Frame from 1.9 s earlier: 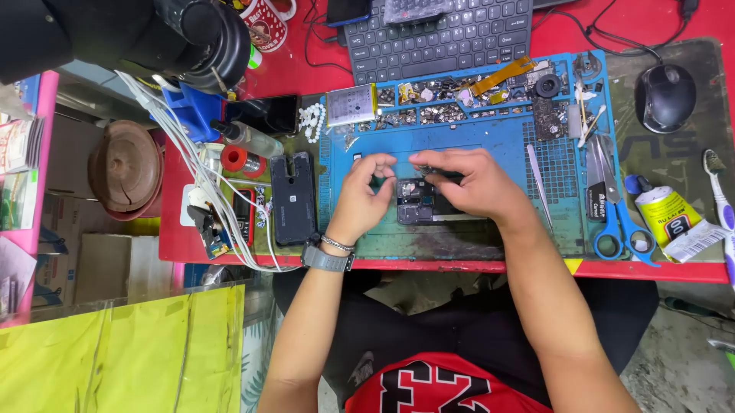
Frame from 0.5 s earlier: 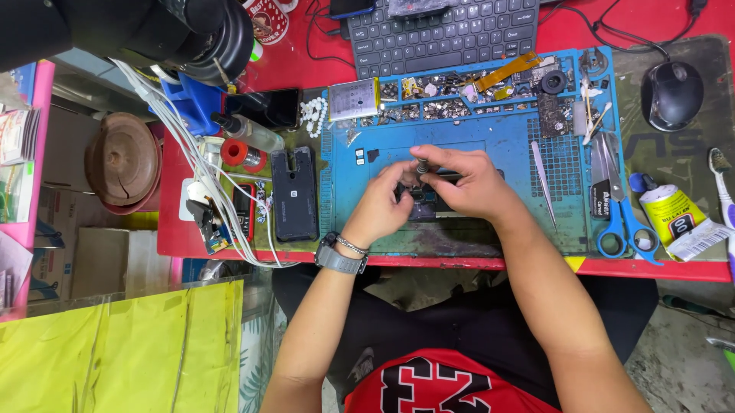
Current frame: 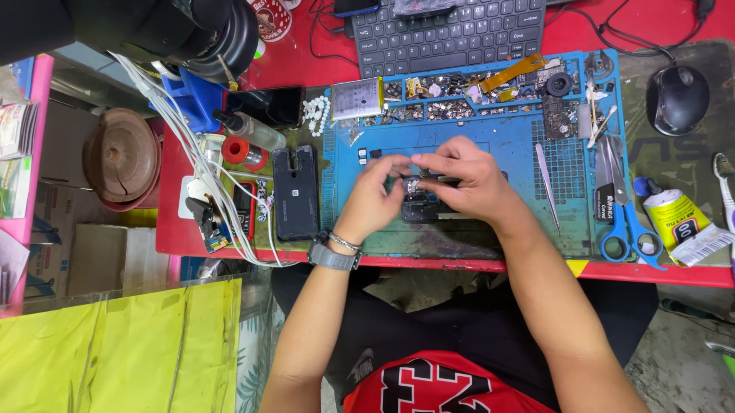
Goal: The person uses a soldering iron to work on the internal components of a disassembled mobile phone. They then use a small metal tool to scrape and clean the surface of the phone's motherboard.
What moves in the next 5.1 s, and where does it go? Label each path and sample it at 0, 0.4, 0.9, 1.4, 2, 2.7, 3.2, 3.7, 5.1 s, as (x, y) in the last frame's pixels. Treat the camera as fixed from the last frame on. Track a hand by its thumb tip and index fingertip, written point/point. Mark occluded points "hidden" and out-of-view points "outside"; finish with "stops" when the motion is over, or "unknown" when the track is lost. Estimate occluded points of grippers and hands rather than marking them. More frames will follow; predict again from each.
small metal precision screwdriver: (416, 172) (420, 176) (420, 174) (440, 156) (438, 165) (451, 149) (446, 157) (440, 170) (432, 188)
left hand: (399, 184)/(412, 162) (390, 160)/(394, 152) (399, 158)/(394, 163) (417, 193)/(421, 174) (426, 199)/(425, 176) (436, 217)/(441, 209) (437, 218)/(442, 209) (432, 223)/(443, 216) (432, 221)/(436, 218)
right hand: (422, 179)/(417, 160) (426, 180)/(411, 169) (426, 181)/(410, 162) (443, 164)/(444, 125) (437, 175)/(433, 141) (451, 159)/(449, 121) (446, 167)/(440, 132) (440, 180)/(430, 150) (434, 195)/(425, 181)

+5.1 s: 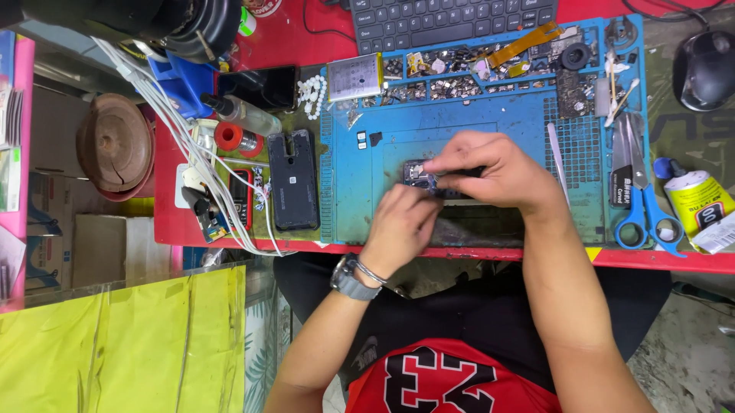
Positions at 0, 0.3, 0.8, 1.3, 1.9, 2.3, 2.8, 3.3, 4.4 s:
small metal precision screwdriver: (434, 176) (433, 179) (421, 176) (429, 171) (419, 152) (417, 154) (409, 159) (403, 170) (401, 171)
left hand: (435, 209)/(439, 206) (393, 148)/(391, 143) (396, 138)/(388, 139) (388, 143)/(392, 146) (402, 183)/(401, 165) (402, 181)/(398, 162) (395, 188)/(398, 163) (395, 190)/(400, 167) (393, 146)/(395, 141)
right hand: (436, 183)/(427, 169) (438, 190)/(427, 173) (438, 186)/(418, 170) (439, 182)/(422, 166) (419, 162)/(423, 122) (418, 165)/(420, 129) (410, 164)/(400, 138) (409, 170)/(393, 159) (405, 175)/(393, 162)

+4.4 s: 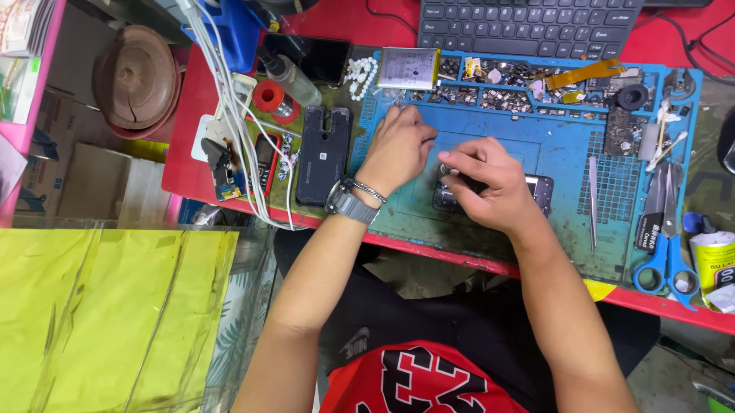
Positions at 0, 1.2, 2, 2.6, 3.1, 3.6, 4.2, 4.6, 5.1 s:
small metal precision screwdriver: (446, 169) (461, 161) (453, 172) (444, 179) (444, 187) (442, 185) (446, 174) (469, 158) (461, 167)
left hand: (432, 144)/(434, 139) (430, 184)/(438, 169) (435, 197)/(441, 174) (430, 197)/(442, 178) (421, 151)/(428, 141) (428, 144)/(433, 141) (429, 142)/(426, 145) (419, 186)/(425, 179) (439, 193)/(440, 175)
right hand: (447, 174)/(441, 158) (458, 170)/(475, 132) (449, 178)/(451, 152) (446, 184)/(438, 168) (444, 187)/(434, 180) (440, 188)/(431, 173) (446, 182)/(442, 158) (458, 169)/(469, 136) (455, 177)/(463, 145)

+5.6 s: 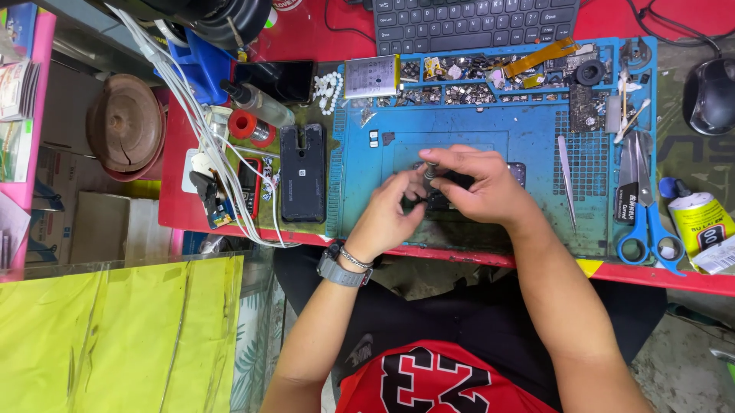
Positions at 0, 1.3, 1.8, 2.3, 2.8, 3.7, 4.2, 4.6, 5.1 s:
small metal precision screwdriver: (430, 172) (433, 178) (437, 175) (436, 175) (447, 174) (442, 178) (443, 176) (475, 151) (467, 150)
left hand: (423, 208)/(424, 183) (428, 203)/(429, 186) (421, 204)/(428, 181) (424, 202)/(427, 181) (418, 194)/(413, 171) (420, 198)/(422, 177) (424, 199)/(427, 183) (416, 190)/(417, 175) (423, 190)/(428, 174)
right hand: (432, 179)/(423, 156) (438, 183)/(430, 162) (438, 181)/(432, 157) (438, 182)/(432, 159) (432, 191)/(428, 189) (431, 198)/(434, 198) (436, 192)/(440, 199) (473, 141)/(461, 150) (455, 159)/(480, 119)

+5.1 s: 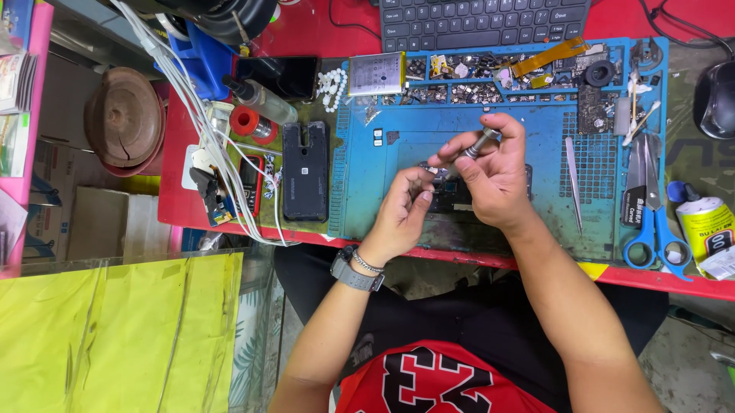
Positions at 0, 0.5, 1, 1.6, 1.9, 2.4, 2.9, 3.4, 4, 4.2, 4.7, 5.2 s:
small metal precision screwdriver: (472, 150) (470, 155) (448, 164) (436, 176) (434, 183) (435, 190) (423, 204) (434, 193) (438, 184) (440, 180) (436, 186) (429, 202)
left hand: (426, 190)/(431, 174) (432, 192)/(435, 177) (428, 194)/(428, 175) (420, 210)/(426, 175) (421, 211)/(427, 176) (421, 214)/(427, 180) (422, 217)/(429, 180) (430, 213)/(429, 183) (427, 210)/(432, 180) (428, 212)/(430, 181) (427, 211)/(432, 182) (408, 157)/(411, 151)
right hand: (460, 160)/(485, 119) (457, 163)/(480, 123) (444, 179)/(447, 139) (439, 183)/(424, 161) (435, 187)/(419, 171) (438, 190)/(420, 183) (431, 201)/(418, 201) (433, 194)/(417, 189) (438, 187)/(431, 176) (440, 187)/(434, 171) (435, 189)/(428, 179) (430, 201)/(421, 198)

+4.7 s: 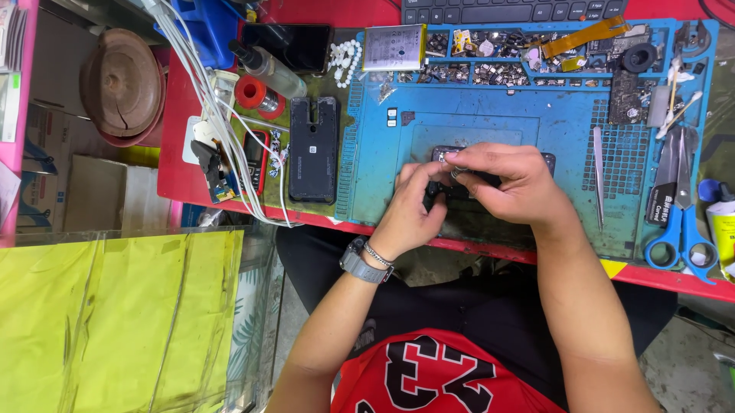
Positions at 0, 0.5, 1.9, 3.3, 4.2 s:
small metal precision screwdriver: (456, 172) (448, 189) (453, 175) (501, 115) (489, 122)
left hand: (441, 198)/(450, 168) (424, 139)/(429, 133) (403, 124)/(406, 136) (404, 138)/(401, 141) (407, 168)/(406, 163)
right hand: (455, 175)/(449, 164) (449, 188)/(440, 184) (451, 184)/(443, 165) (488, 125)/(518, 78) (482, 129)/(505, 81)

